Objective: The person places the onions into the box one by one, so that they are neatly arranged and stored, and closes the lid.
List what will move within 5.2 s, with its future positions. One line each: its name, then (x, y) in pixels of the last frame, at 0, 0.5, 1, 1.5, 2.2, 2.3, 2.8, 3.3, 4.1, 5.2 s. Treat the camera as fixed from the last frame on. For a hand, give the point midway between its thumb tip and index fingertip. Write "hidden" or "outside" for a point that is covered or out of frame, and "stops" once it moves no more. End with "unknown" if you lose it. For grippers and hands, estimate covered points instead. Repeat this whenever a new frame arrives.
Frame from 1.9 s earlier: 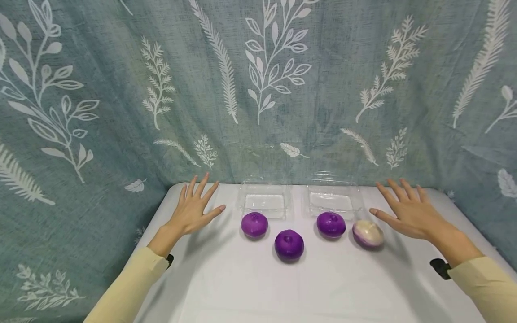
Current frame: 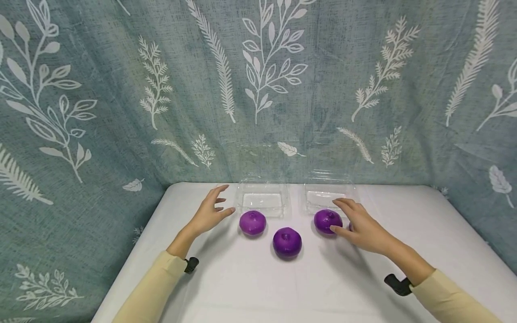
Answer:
dark purple onion: (287, 243) (287, 243) (287, 243) (287, 243) (286, 243) (286, 243) (285, 234) (278, 216) (262, 198) (254, 196)
right hand: (335, 212) (318, 216) (305, 224) (294, 229) (288, 232) (288, 232) (288, 224) (281, 207) (266, 190) (259, 188)

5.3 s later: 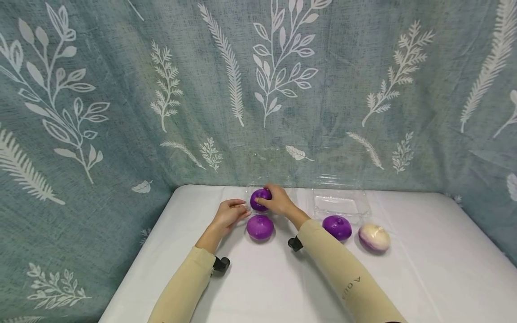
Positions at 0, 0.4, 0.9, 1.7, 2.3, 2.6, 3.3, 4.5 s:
right hand: (266, 191) (265, 192) (266, 191) (276, 195) (282, 204) (283, 210) (278, 221) (268, 222)

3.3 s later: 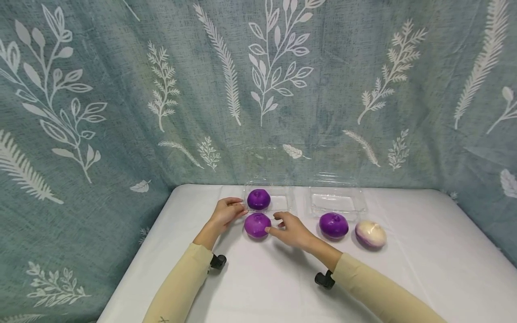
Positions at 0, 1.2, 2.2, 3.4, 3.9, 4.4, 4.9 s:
light purple onion: (258, 225) (257, 225) (264, 231) (281, 212) (282, 202) (281, 197) (280, 198)
right hand: (276, 219) (265, 220) (271, 223) (286, 206) (287, 196) (286, 191) (284, 192)

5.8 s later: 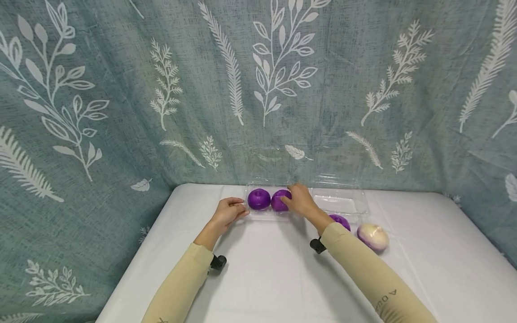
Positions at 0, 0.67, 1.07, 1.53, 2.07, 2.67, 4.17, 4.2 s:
right hand: (290, 191) (298, 165) (298, 163) (297, 163) (302, 162) (301, 171) (300, 201) (300, 201)

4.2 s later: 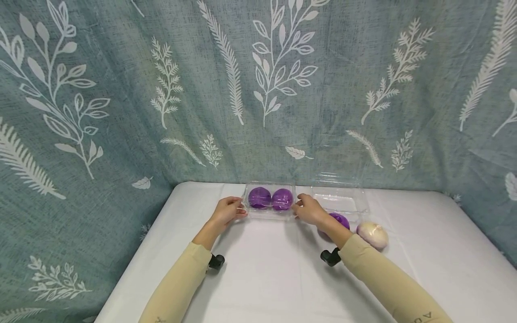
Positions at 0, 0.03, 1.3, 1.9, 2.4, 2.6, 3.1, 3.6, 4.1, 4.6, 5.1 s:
left hand: (249, 199) (249, 198) (252, 202) (252, 202) (252, 201) (250, 199) (248, 197) (271, 197) (310, 195) (319, 198) (320, 204)
right hand: (300, 200) (300, 200) (298, 204) (298, 204) (299, 203) (300, 203) (313, 207) (334, 214) (364, 216) (375, 224) (374, 230)

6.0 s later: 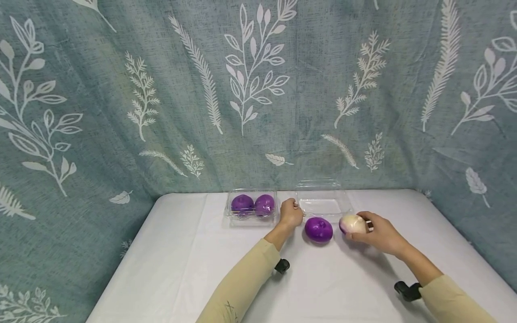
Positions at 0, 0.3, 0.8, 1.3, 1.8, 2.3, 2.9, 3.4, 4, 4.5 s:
white and purple onion: (353, 227) (354, 220) (345, 207) (336, 204) (326, 201) (322, 200) (315, 200) stops
right hand: (354, 223) (354, 216) (347, 204) (337, 201) (328, 198) (323, 198) (317, 197) (313, 198) (313, 198) (320, 197)

